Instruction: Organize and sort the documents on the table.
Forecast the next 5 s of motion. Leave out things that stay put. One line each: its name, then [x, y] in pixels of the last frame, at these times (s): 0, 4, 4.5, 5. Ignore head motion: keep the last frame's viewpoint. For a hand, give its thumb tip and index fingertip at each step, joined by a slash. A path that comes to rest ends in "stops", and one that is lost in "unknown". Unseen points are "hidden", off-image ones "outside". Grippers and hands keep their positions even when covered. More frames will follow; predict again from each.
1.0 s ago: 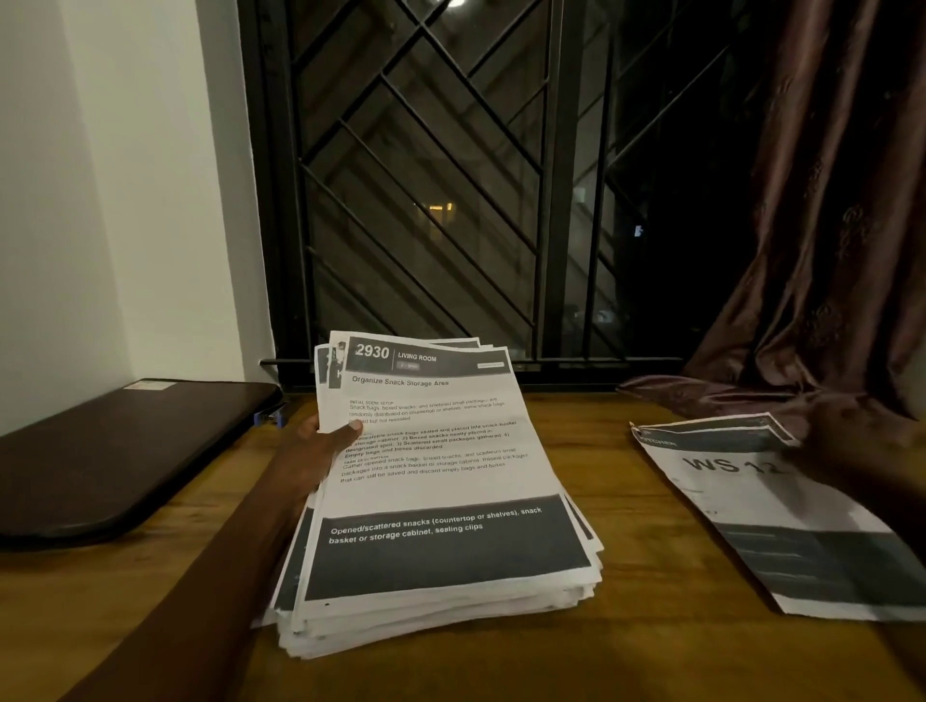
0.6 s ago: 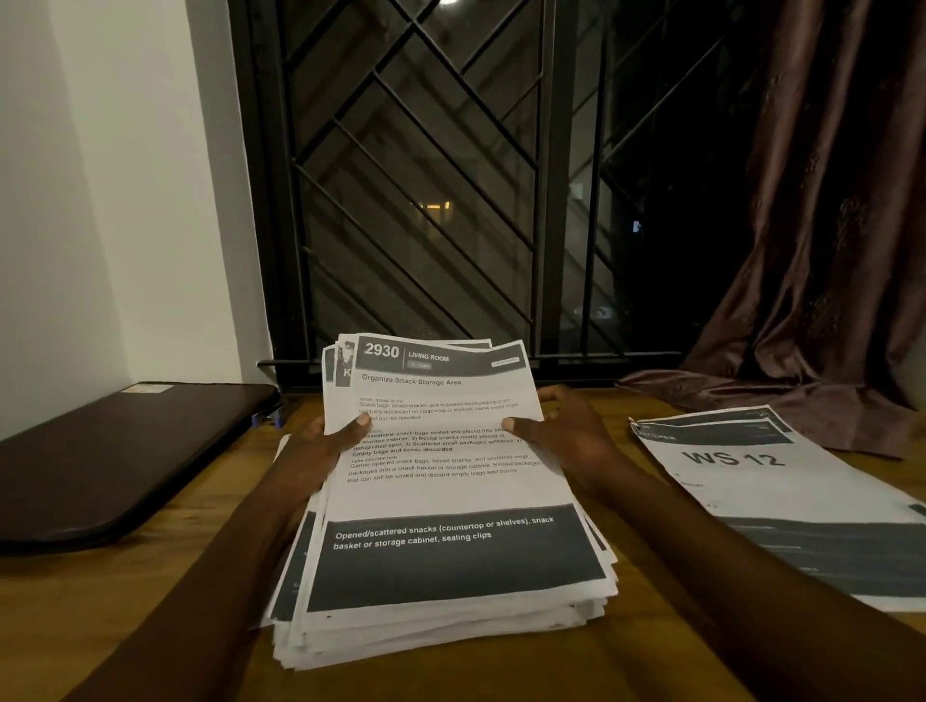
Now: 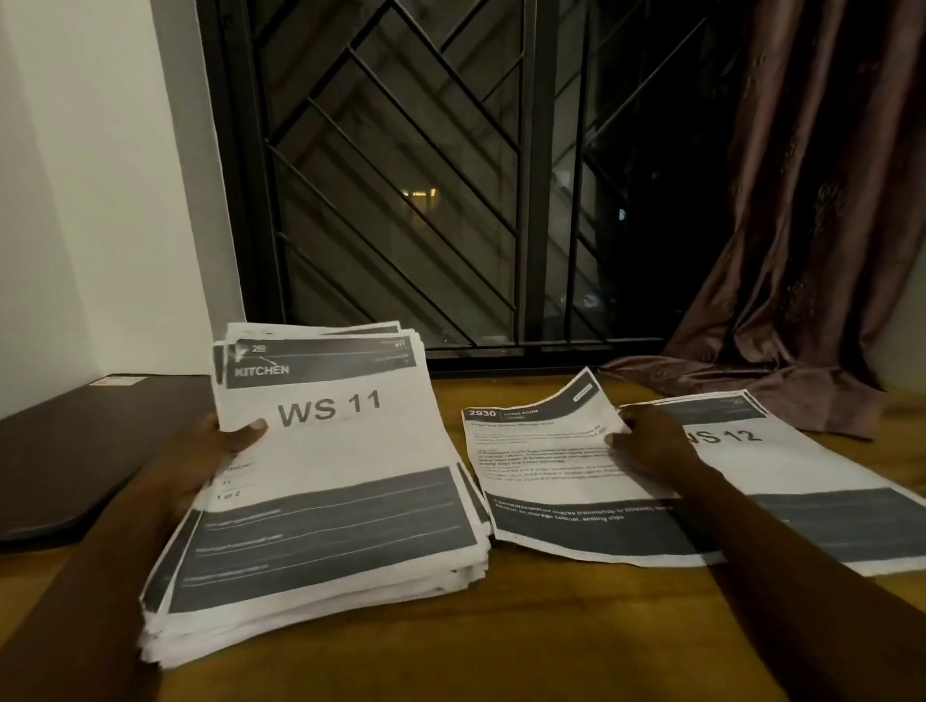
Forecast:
stack of printed documents: [318, 492] hidden [268, 411] [346, 480]
WS 11 sheet: [330, 463] [737, 469] stops
white sheet with thin dark stripes: hidden [283, 540] [353, 484] hidden
2683 living room sheet: hidden hidden [223, 367] [331, 421]
right hand: [612, 434]/[617, 429] [280, 616]/[251, 537] [368, 444]/[392, 413] [467, 405]/[475, 377]

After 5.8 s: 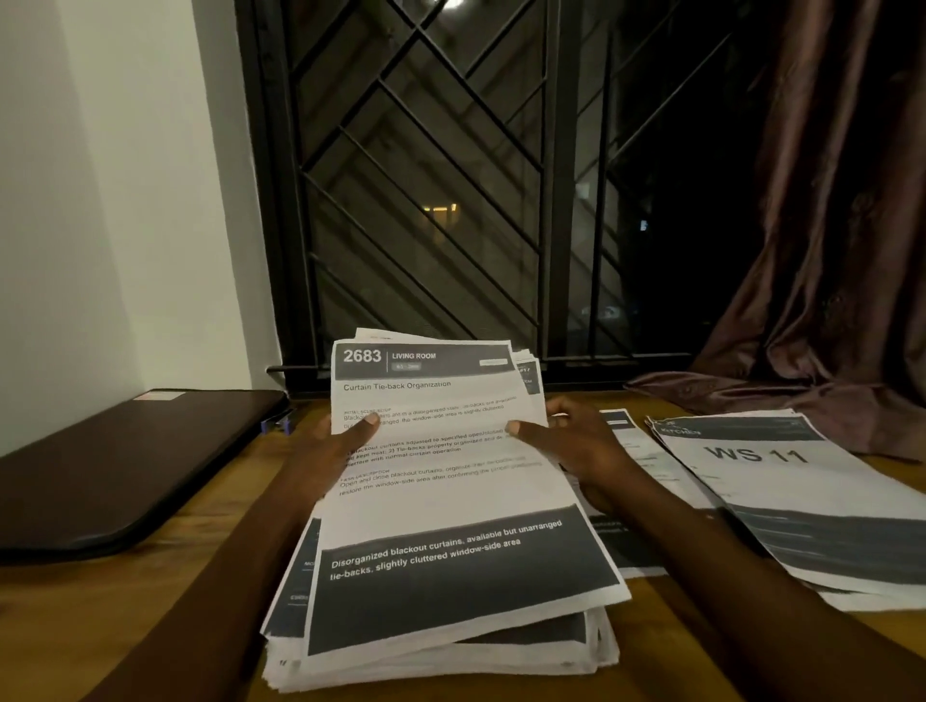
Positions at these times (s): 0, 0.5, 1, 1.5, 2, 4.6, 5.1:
stack of printed documents: [437, 521] [374, 488] [411, 500] [374, 532] [420, 499] [372, 513] [368, 490]
2683 living room sheet: [451, 489] [587, 431] [675, 510] [675, 510] [675, 510] hidden hidden
WS 17 sheet: hidden [377, 466] [411, 472] [516, 450] [803, 487] hidden hidden
WS 13 sheet: hidden hidden hidden [374, 481] [424, 475] [777, 493] [777, 493]
kitchen task sheet with dark footer: hidden hidden hidden hidden hidden [497, 425] [465, 411]
family photo wall sheet: hidden hidden hidden hidden hidden [367, 498] [369, 476]
left hand: [397, 414]/[390, 410] [320, 425]/[325, 404] [351, 429]/[364, 409] [373, 428]/[374, 411] [363, 427]/[360, 411] [357, 405]/[349, 399] unknown
right hand: [504, 424]/[524, 420] [634, 406]/[636, 411] [588, 382]/[595, 404] [585, 394]/[576, 404] [827, 442]/[863, 415] [570, 405]/[575, 417] [543, 399]/[542, 404]

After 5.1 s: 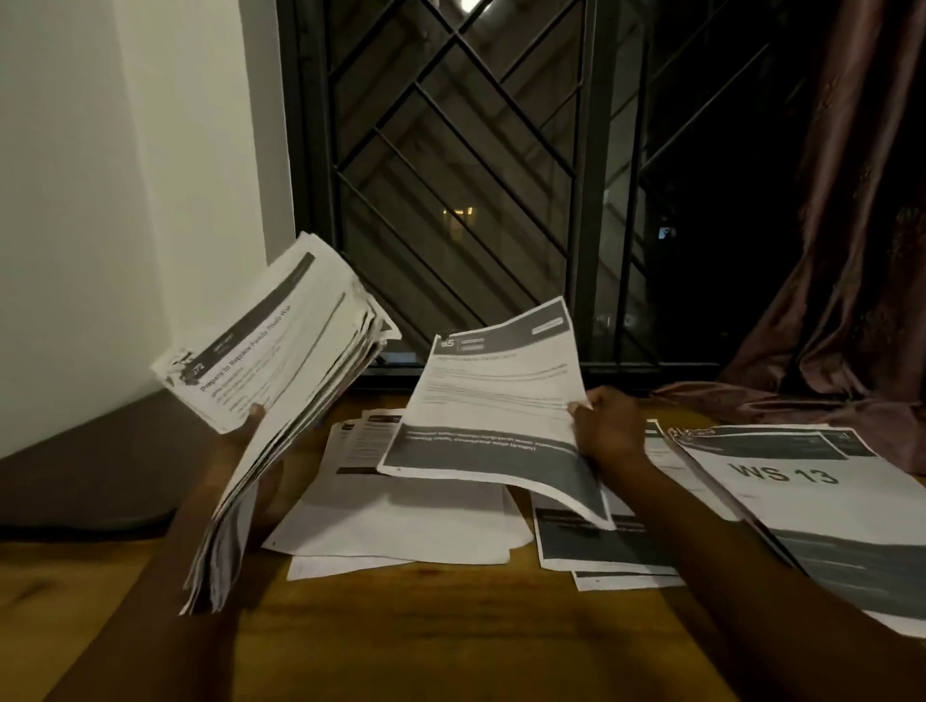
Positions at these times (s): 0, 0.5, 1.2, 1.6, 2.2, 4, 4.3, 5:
stack of printed documents: [398, 488] [394, 470] [443, 529] [419, 495] [387, 449] [462, 500] [465, 516] [393, 454]
kitchen task sheet with dark footer: [499, 412] [615, 484] [647, 484] [647, 484] [647, 484] [647, 484] [647, 484] hidden
family photo wall sheet: [398, 473] [398, 455] [473, 463] [520, 426] [457, 539] hidden hidden hidden
WS 10 sheet: hidden hidden hidden hidden [366, 434] [878, 507] stops
1206 living room sheet: hidden hidden hidden hidden hidden [472, 479] [488, 480] [624, 407]
right hand: [574, 404]/[573, 409] [653, 469]/[668, 445] [548, 420]/[544, 425] [599, 410]/[595, 413] [496, 429]/[486, 429] [608, 390]/[612, 417] [540, 418]/[551, 405] [680, 389]/[681, 386]

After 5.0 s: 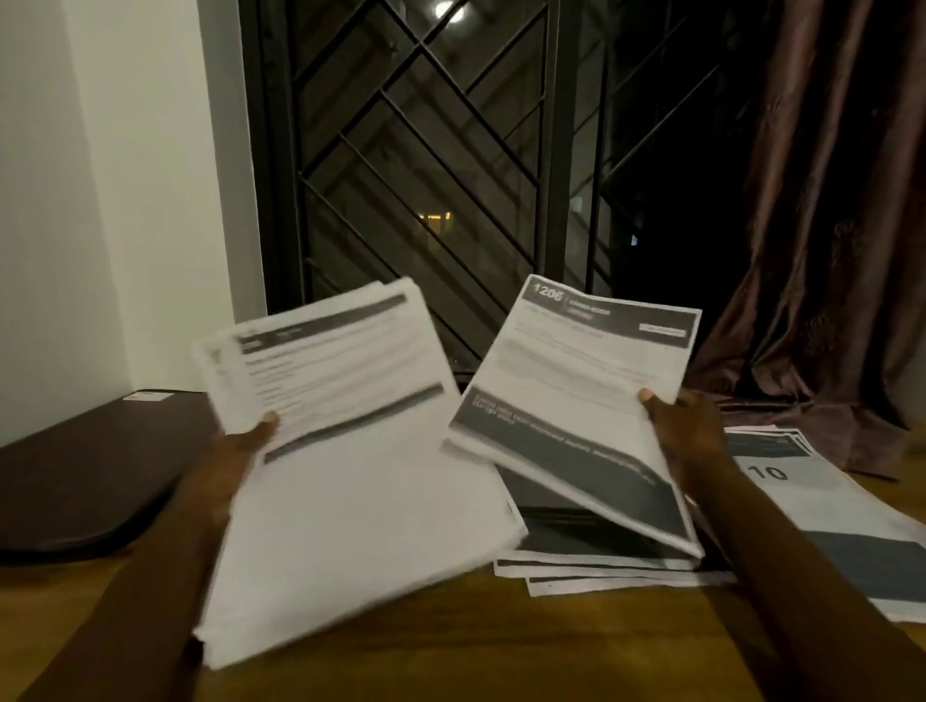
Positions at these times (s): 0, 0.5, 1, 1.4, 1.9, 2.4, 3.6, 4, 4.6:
stack of printed documents: [354, 463] [369, 493] [397, 509] [403, 519] [347, 475] [294, 433] [395, 534] [292, 404] [354, 455]
1206 living room sheet: [582, 412] [578, 497] [512, 517] stops
3702 essential oil sheet: [362, 456] [376, 479] [407, 494] [419, 487] [504, 419] [396, 491] hidden [374, 502] hidden
post-meal dining table sheet: hidden hidden hidden hidden hidden [294, 419] [444, 460] [558, 415] [405, 546]
WS 16 sheet: hidden hidden hidden hidden hidden hidden hidden [282, 385] [351, 419]
left hand: [278, 412]/[286, 408] [303, 431]/[312, 409] [326, 429]/[337, 408] [331, 424]/[342, 411] unknown
right hand: [635, 394]/[637, 391] [585, 448]/[601, 414] [476, 441]/[503, 430] [505, 432]/[520, 439] [587, 402]/[582, 395] [453, 446]/[463, 430] [515, 407]/[519, 400] [602, 405]/[602, 414] [452, 435]/[451, 431]

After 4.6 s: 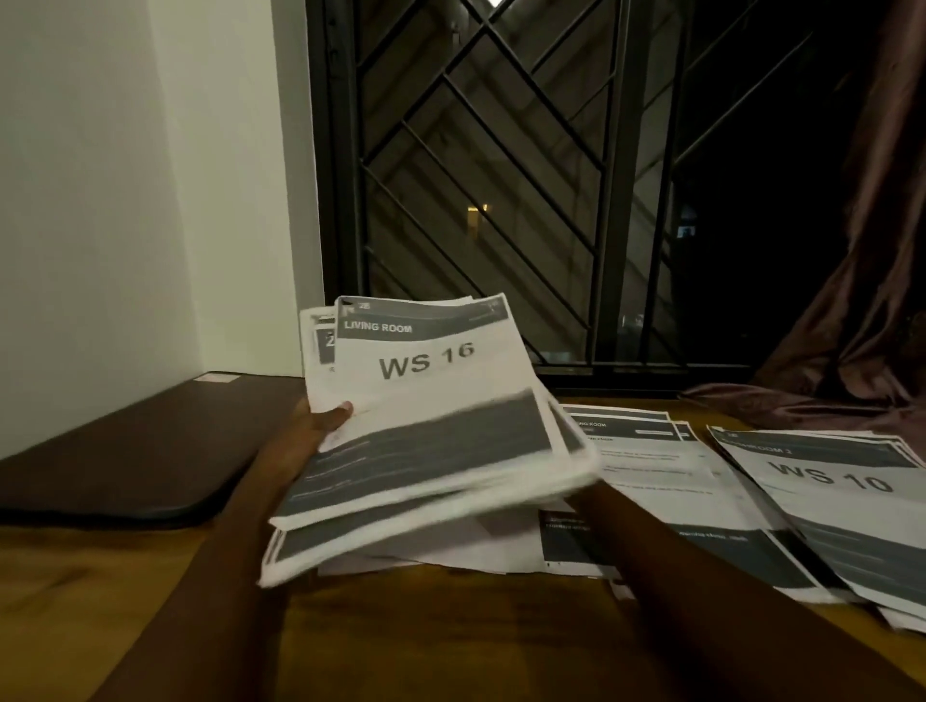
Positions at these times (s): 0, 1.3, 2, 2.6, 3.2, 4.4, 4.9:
stack of printed documents: [420, 441] [520, 491] [527, 510] [515, 501] [395, 475] [444, 497] [487, 482]
WS 16 sheet: [422, 405] [713, 434] [905, 527] [907, 520] [907, 520] [907, 520] hidden
2732 living room sheet: hidden [515, 491] [523, 503] [518, 488] [522, 471] hidden [685, 496]
WS 14 sheet: hidden hidden hidden hidden [446, 456] [658, 453] [892, 494]
2641 kitchen sheet: hidden hidden hidden hidden hidden [445, 489] [495, 483]
left hand: [353, 402]/[349, 389] [487, 428]/[478, 425] [470, 433]/[463, 426] [452, 406]/[454, 400] [406, 430]/[412, 411] [439, 426]/[449, 418] [419, 417]/[427, 413]
right hand: [519, 426]/[516, 421] [752, 434]/[759, 439] [821, 471]/[856, 469] [566, 428]/[582, 404] [601, 422]/[601, 411] [656, 408]/[647, 416] [913, 454]/outside

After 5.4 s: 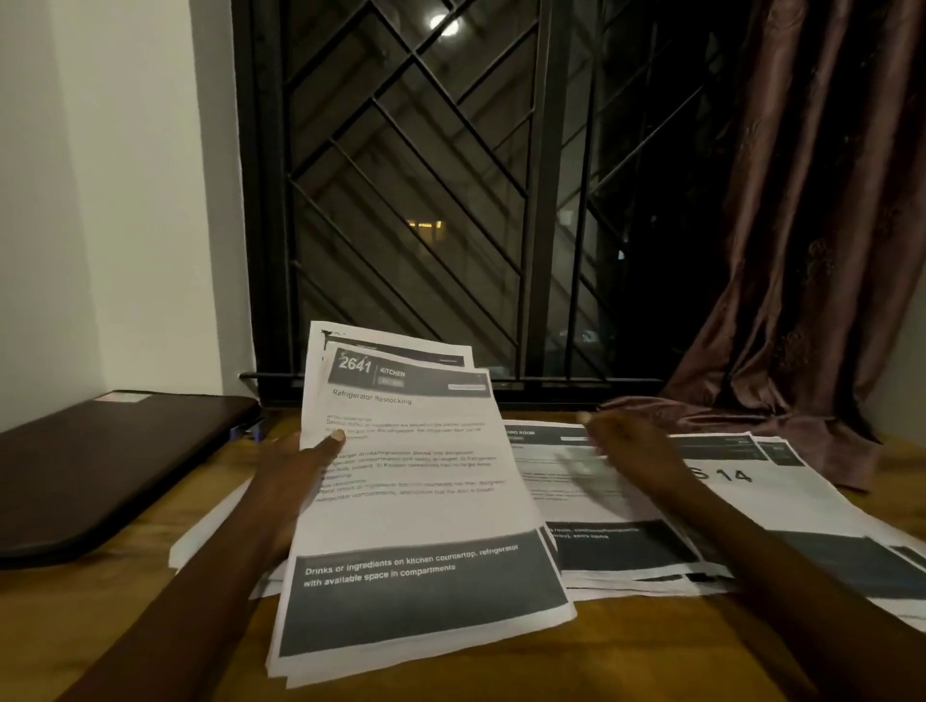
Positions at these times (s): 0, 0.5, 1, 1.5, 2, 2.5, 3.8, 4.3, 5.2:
stack of printed documents: [412, 499] [421, 519] [358, 486] [298, 425] [412, 509] [371, 483] [339, 442] [364, 461] [283, 426]
2641 kitchen sheet: [417, 499] [456, 476] [494, 453] [544, 495] [598, 509] hidden hidden hidden hidden
2933 living room sheet: hidden hidden [353, 486] [306, 418] [428, 502] [563, 459] hidden hidden hidden
34 kitchen sheet: hidden hidden hidden hidden hidden [382, 483] [581, 459] [557, 518] [557, 518]
2746 sheet with thin dark stripes: hidden hidden hidden hidden hidden hidden [345, 442] [372, 461] [384, 493]
left hand: [341, 440]/[352, 433] [360, 447]/[369, 431] [328, 447]/[332, 433] [250, 424]/[276, 414] [349, 442]/[356, 437] [306, 437]/[315, 433] [255, 417]/[267, 408] [292, 419]/[298, 409] [241, 413]/[244, 433]
right hand: [577, 410]/[582, 437] [518, 432]/[524, 421] [562, 417]/[560, 407] [584, 480]/[602, 455] [486, 458]/[511, 431] [609, 431]/[617, 430] [634, 430]/[635, 428] [483, 403]/[475, 430] [440, 460]/[449, 466]

